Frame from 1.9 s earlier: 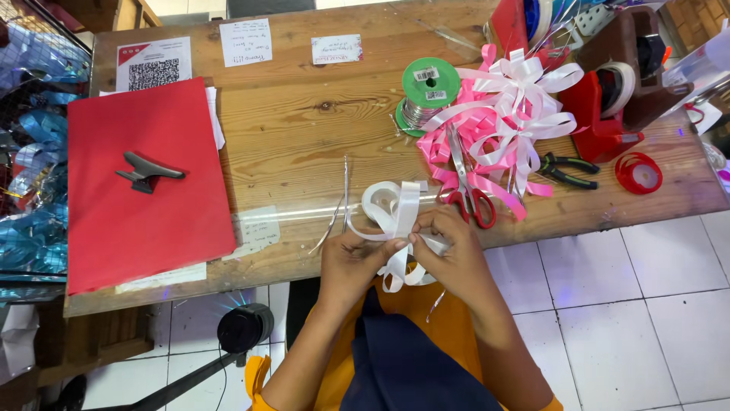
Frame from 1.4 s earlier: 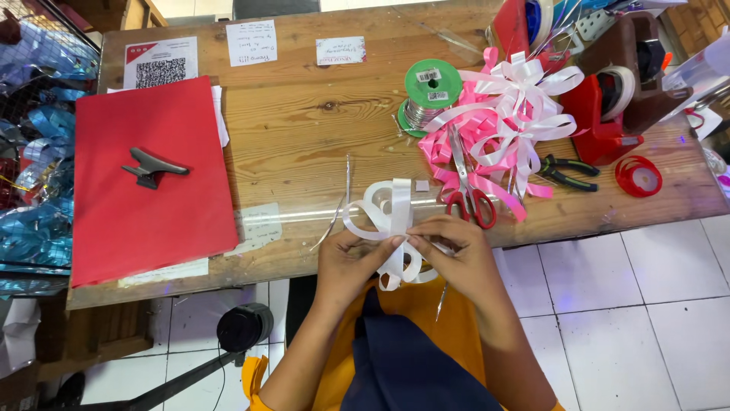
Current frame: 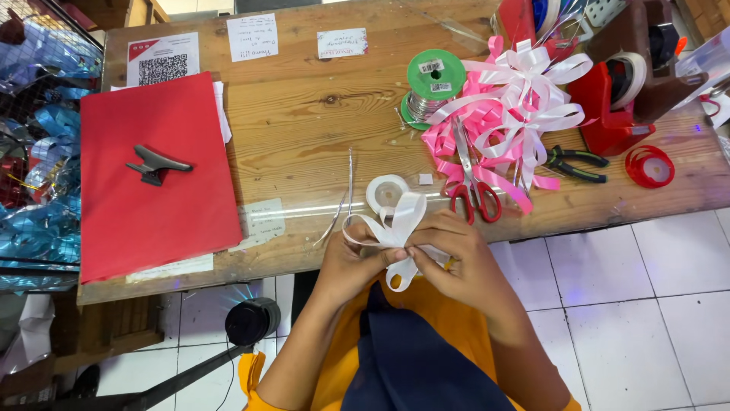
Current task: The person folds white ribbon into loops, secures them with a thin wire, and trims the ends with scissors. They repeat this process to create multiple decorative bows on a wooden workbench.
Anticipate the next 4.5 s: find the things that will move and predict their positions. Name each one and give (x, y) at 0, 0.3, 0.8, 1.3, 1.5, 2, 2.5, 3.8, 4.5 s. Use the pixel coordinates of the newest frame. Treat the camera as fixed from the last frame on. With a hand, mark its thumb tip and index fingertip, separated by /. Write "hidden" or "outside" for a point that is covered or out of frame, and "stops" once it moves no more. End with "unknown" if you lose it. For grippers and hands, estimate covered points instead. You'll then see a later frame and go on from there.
white ribbon bow: (397, 240) (398, 247) (388, 223) (381, 222) (383, 223) (381, 230) (375, 249) (388, 251) (417, 245)
thin silver tie wire: hidden (450, 294) hidden hidden hidden hidden (429, 199) (434, 208) (435, 206)
left hand: (410, 251)/(395, 242) (414, 260)/(399, 249) (392, 229)/(396, 242) (379, 226)/(383, 242) (383, 229)/(386, 244) (406, 244)/(384, 219) (430, 271)/(394, 257) (388, 252)/(387, 252) (420, 245)/(429, 246)
right hand: (406, 249)/(403, 250) (406, 254)/(406, 256) (404, 227)/(400, 232) (392, 238)/(389, 237) (393, 239)/(393, 239) (407, 229)/(395, 227) (393, 244)/(391, 242) (492, 194)/(508, 182) (435, 197)/(443, 163)

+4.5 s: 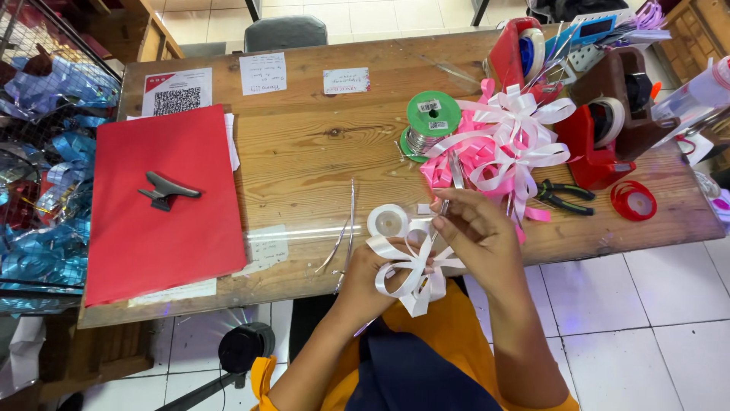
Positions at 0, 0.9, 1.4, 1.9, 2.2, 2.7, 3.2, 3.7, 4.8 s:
white ribbon bow: (417, 268) (396, 265) (411, 320) (420, 305) (431, 274) (431, 253) (426, 255) (426, 254) (405, 233)
thin silver tie wire: (435, 232) (481, 200) (451, 260) (451, 254) (453, 242) (468, 213) (467, 203) (442, 229) (432, 321)
left hand: (421, 269)/(429, 270) (397, 269)/(402, 262) (422, 331)/(438, 284) (427, 315)/(430, 296) (437, 277)/(440, 263) (434, 251)/(432, 247) (434, 266)/(418, 242) (432, 256)/(431, 250) (412, 229)/(408, 231)
right hand: (434, 223)/(441, 193) (545, 158)/(550, 159) (469, 185)/(462, 185) (487, 176)/(480, 178) (477, 180)/(472, 178) (508, 153)/(509, 148) (543, 146)/(539, 149) (460, 197)/(454, 195) (411, 242)/(413, 238)

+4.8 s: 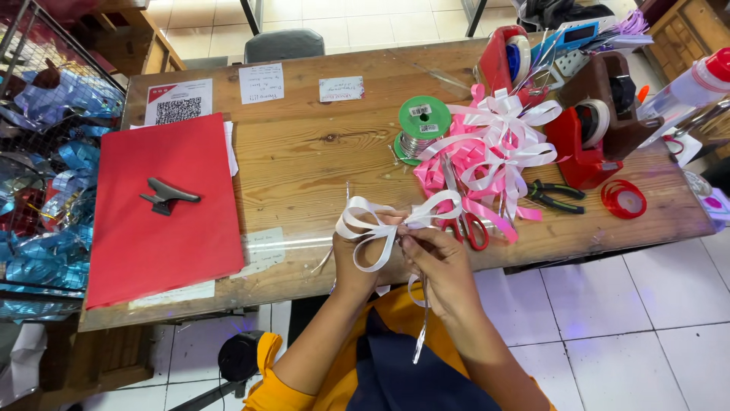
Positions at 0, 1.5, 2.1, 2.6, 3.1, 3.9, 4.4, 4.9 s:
white ribbon bow: (397, 229) (433, 229) (394, 228) (381, 263) (454, 221) (376, 216) (397, 229) (434, 207)
thin silver tie wire: (424, 314) (420, 309) (406, 320) (414, 311) (424, 301) (422, 304) (435, 289) (425, 304)
left hand: (403, 224)/(399, 226) (383, 240)/(377, 217) (387, 248)/(384, 244) (378, 262)/(367, 274) (344, 191)/(343, 195) (374, 216)/(376, 241) (342, 204)/(363, 226) (414, 220)/(399, 218)
right hand: (403, 239)/(406, 235) (436, 236)/(436, 231) (396, 265)/(382, 248) (370, 271)/(372, 273) (445, 203)/(444, 203) (387, 231)/(387, 230) (423, 219)/(417, 212) (417, 216)/(416, 220)

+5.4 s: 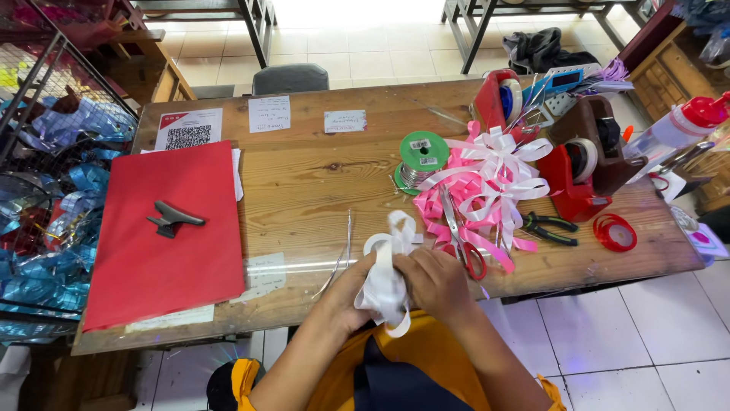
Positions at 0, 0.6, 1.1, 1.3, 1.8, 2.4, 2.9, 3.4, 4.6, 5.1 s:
white ribbon bow: (386, 280) (405, 288) (392, 283) (401, 285) (395, 281) (430, 250) (424, 266) (430, 274) (324, 299) (281, 245)
thin silver tie wire: (419, 342) (415, 354) (419, 351) (420, 350) (431, 341) (443, 332) (443, 345) (467, 353) (393, 280) (300, 213)
left hand: (393, 256)/(401, 263) (386, 281)/(386, 275) (388, 287)/(387, 286) (372, 284)/(382, 274) (375, 284)/(370, 288) (319, 241)/(327, 235) (393, 272)/(402, 265) (352, 262)/(350, 253) (308, 281)/(316, 281) (271, 230)/(268, 233)
right hand: (401, 264)/(394, 257) (391, 288)/(396, 271) (400, 281)/(401, 271) (395, 289)/(401, 270) (407, 294)/(397, 276) (434, 256)/(437, 258) (425, 262)/(424, 268) (433, 267)/(432, 267) (443, 282)/(449, 277) (450, 271)/(468, 255)

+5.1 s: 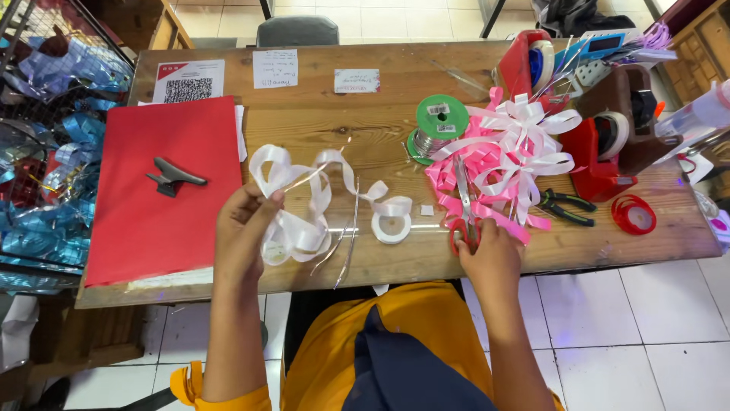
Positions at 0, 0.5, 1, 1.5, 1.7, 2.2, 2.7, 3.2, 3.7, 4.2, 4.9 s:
white ribbon bow: (290, 208) (289, 155) (321, 151) (346, 191) (349, 192) (361, 223) (368, 236) (357, 233) (378, 238) (392, 232) (401, 230)
thin silver tie wire: (310, 175) (340, 129) (340, 102) (350, 142) (348, 158) (373, 144) (380, 146) (356, 143) (393, 176) (382, 144) (389, 128)
red-handled scissors: (467, 213) (472, 230) (560, 274) (541, 266) (475, 271) (442, 272) (440, 268) (423, 267) (442, 256) (450, 232) (461, 215)
left hand: (279, 192)/(276, 194) (278, 134)/(283, 128) (311, 146)/(319, 125) (335, 187)/(343, 178) (343, 199)/(346, 187) (360, 226)/(356, 214) (371, 236)/(368, 230) (359, 233)/(355, 227) (385, 238)/(382, 237) (403, 237)/(397, 233) (412, 231)/(419, 228)
right hand: (460, 244)/(480, 228) (475, 258)/(470, 231) (473, 321)/(416, 305) (443, 304)/(399, 287) (414, 312)/(389, 289) (377, 324)/(389, 287) (386, 330)/(397, 279) (381, 333)/(395, 282) (396, 326)/(404, 279) (413, 317)/(408, 271) (432, 305)/(415, 270)

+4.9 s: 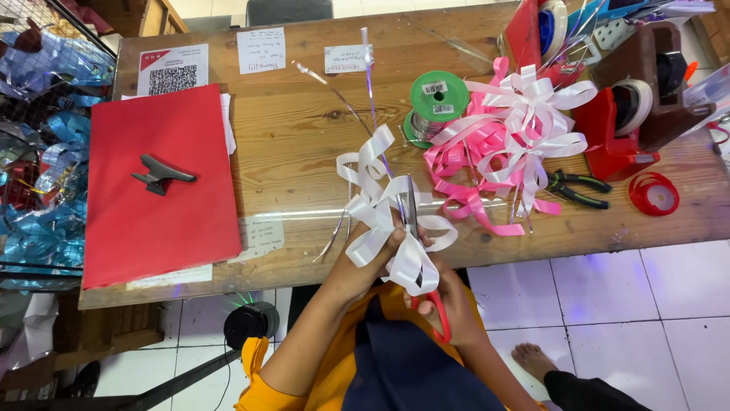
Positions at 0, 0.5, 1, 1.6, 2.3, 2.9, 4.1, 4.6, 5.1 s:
white ribbon bow: (391, 231) (393, 227) (347, 179) (347, 203) (381, 224) (383, 230) (333, 180) (352, 196) (355, 201)
thin silver tie wire: (374, 120) (403, 112) (336, 95) (375, 115) (425, 131) (396, 129) (351, 126) (380, 141) (362, 145)
red-handled scissors: (417, 263) (419, 261) (410, 277) (405, 281) (413, 267) (414, 257) (428, 284) (414, 275) (416, 268)
left hand: (402, 233)/(412, 226) (399, 230)/(398, 230) (333, 189)/(334, 174) (350, 204)/(352, 204) (410, 220)/(411, 225) (411, 233)/(402, 221) (333, 180)/(341, 168) (349, 195)/(355, 197) (356, 211)/(355, 197)
right hand: (425, 309)/(410, 269) (419, 307)/(413, 279) (414, 296)/(396, 285) (409, 319)/(390, 290) (418, 297)/(404, 282) (411, 284)/(406, 262) (445, 315)/(414, 299) (455, 306)/(396, 294) (459, 296)/(398, 294)

